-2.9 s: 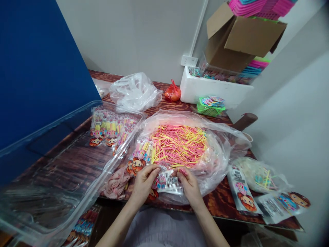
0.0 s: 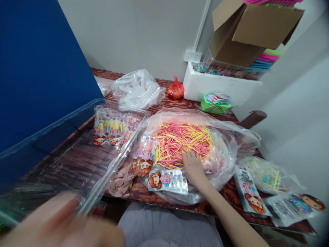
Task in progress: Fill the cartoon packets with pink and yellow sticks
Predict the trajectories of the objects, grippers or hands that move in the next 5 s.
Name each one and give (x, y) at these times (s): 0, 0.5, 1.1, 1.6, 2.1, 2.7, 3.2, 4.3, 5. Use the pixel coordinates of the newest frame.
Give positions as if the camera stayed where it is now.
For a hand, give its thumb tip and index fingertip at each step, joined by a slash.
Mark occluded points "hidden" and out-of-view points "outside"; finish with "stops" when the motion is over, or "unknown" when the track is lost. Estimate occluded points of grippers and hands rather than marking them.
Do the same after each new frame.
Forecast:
bunch of pink and yellow sticks: hidden (194, 147) (191, 151) (187, 153) (195, 152) (178, 158) (176, 172) (183, 166) (176, 176)
right hand: (186, 162)/(183, 160) (192, 147)/(195, 151) (190, 145)/(190, 145) (189, 140)/(191, 141) (194, 144)/(197, 146) (178, 151)/(180, 151) (173, 160)/(172, 158) (182, 156)/(182, 154) (174, 176)/(171, 176)

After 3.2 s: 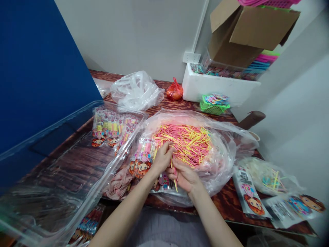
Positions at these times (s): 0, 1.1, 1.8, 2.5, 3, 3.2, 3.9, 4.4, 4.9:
cartoon girl packet: (165, 183) (165, 183) (165, 183) (165, 183) (165, 183) (165, 183) (177, 187) (169, 168) (163, 165)
bunch of pink and yellow sticks: (174, 174) (181, 168) (175, 178) (185, 179) (189, 177) (190, 177) (190, 178) (191, 178) (188, 178)
left hand: (173, 149)/(176, 146) (181, 171)/(179, 181) (167, 177)/(168, 165) (171, 179)/(173, 176) (169, 166)/(171, 165) (169, 161)/(173, 156) (171, 171)/(170, 174) (164, 158)/(163, 161) (161, 153)/(161, 164)
right hand: (171, 162)/(171, 160) (180, 158)/(180, 156) (172, 178)/(170, 179) (179, 176)/(173, 174) (183, 173)/(177, 171) (184, 173)/(178, 171) (183, 175)/(177, 173) (184, 175)/(178, 173) (181, 174)/(175, 172)

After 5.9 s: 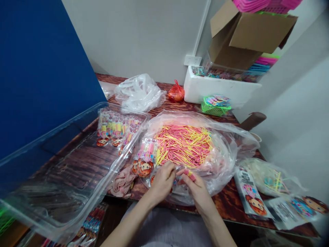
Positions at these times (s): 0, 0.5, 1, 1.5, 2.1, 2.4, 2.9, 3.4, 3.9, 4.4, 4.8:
cartoon girl packet: (176, 176) (170, 183) (172, 190) (168, 186) (161, 181) (148, 153) (149, 149) (145, 157) stops
bunch of pink and yellow sticks: (189, 175) (195, 172) (186, 161) (178, 168) (166, 174) hidden hidden hidden hidden hidden hidden
bunch of pink and yellow sticks: hidden hidden hidden hidden hidden hidden hidden (189, 137) (176, 161) (171, 158) (174, 169)
left hand: (176, 170)/(174, 178) (170, 169)/(171, 173) (175, 174)/(174, 182) (170, 173)/(172, 170) (163, 164)/(163, 166) (146, 143)/(146, 142) (149, 149)/(147, 141) (158, 158)/(159, 148) (171, 158)/(174, 158) (171, 164)/(173, 168) (168, 158)/(170, 154)
right hand: (183, 174)/(178, 174) (188, 168)/(183, 168) (190, 149)/(186, 153) (183, 163)/(179, 158) (174, 163)/(169, 164) (184, 133)/(180, 134) (183, 134)/(180, 132) (188, 135)/(187, 139) (176, 161)/(177, 166) (175, 163)/(173, 166) (171, 167)/(169, 172)

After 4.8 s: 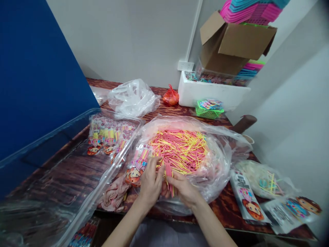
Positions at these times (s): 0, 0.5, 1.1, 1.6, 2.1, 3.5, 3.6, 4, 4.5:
cartoon girl packet: (166, 191) (166, 191) (166, 191) (171, 193) (168, 190) (161, 193) (162, 194) (164, 199) (160, 200)
bunch of pink and yellow sticks: (169, 178) (170, 182) (181, 188) (182, 188) (184, 187) (189, 159) (188, 161) (184, 163) (179, 166)
left hand: (163, 166)/(165, 161) (165, 174)/(168, 163) (171, 186)/(172, 180) (168, 180)/(168, 186) (163, 178)/(167, 177) (165, 179)/(169, 179) (167, 181)/(170, 181) (169, 182)/(172, 184) (168, 183)/(172, 186)
right hand: (166, 176)/(164, 180) (166, 184)/(164, 184) (175, 185)/(171, 189) (176, 186)/(171, 190) (177, 186)/(173, 189) (185, 159)/(185, 158) (185, 160)/(184, 157) (181, 159)/(175, 165) (177, 162)/(172, 168)

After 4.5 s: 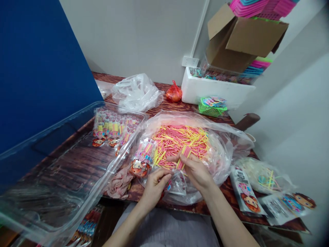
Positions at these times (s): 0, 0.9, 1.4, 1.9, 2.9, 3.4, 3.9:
cartoon girl packet: (168, 185) (152, 176) (142, 151) hidden hidden hidden hidden
stack of filled cartoon packets: (142, 158) (142, 158) (143, 151) (143, 156) (68, 144) (96, 133) (97, 129)
bunch of pink and yellow sticks: (183, 158) (156, 171) hidden hidden hidden hidden hidden
left hand: (171, 174)/(175, 177) (157, 162)/(157, 162) (147, 156)/(138, 144) (148, 164)/(136, 147) (74, 147)/(74, 139) (103, 130)/(101, 126) (100, 127)/(91, 124)
right hand: (181, 154)/(176, 160) (170, 156)/(166, 155) (148, 147)/(147, 140) (147, 158)/(146, 154) (162, 172)/(160, 174) stops

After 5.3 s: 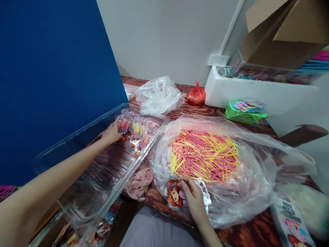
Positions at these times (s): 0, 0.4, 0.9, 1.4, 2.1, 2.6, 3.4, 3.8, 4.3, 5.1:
cartoon girl packet: (185, 194) (185, 194) (185, 194) (185, 194) (190, 193) (183, 196) (164, 202) (163, 202) (162, 203) (177, 194)
bunch of yellow sticks: hidden hidden hidden hidden hidden hidden hidden (181, 149) (205, 147) (195, 195)
left hand: (123, 132)/(120, 122) (146, 190)/(156, 183) (148, 180)/(151, 178) (190, 190)/(191, 186) (187, 186)/(192, 184) (179, 194)/(178, 203) (164, 189)/(163, 199) (163, 190)/(163, 200) (165, 187)/(164, 196) (182, 180)/(184, 184)
right hand: (182, 181)/(178, 181) (203, 181)/(200, 179) (219, 195)/(215, 193) (215, 197)/(209, 193) (204, 191)/(208, 176) (192, 194)/(192, 203) (175, 168)/(168, 161) (180, 160)/(176, 160) (200, 147)/(199, 153) (191, 198)/(189, 199)

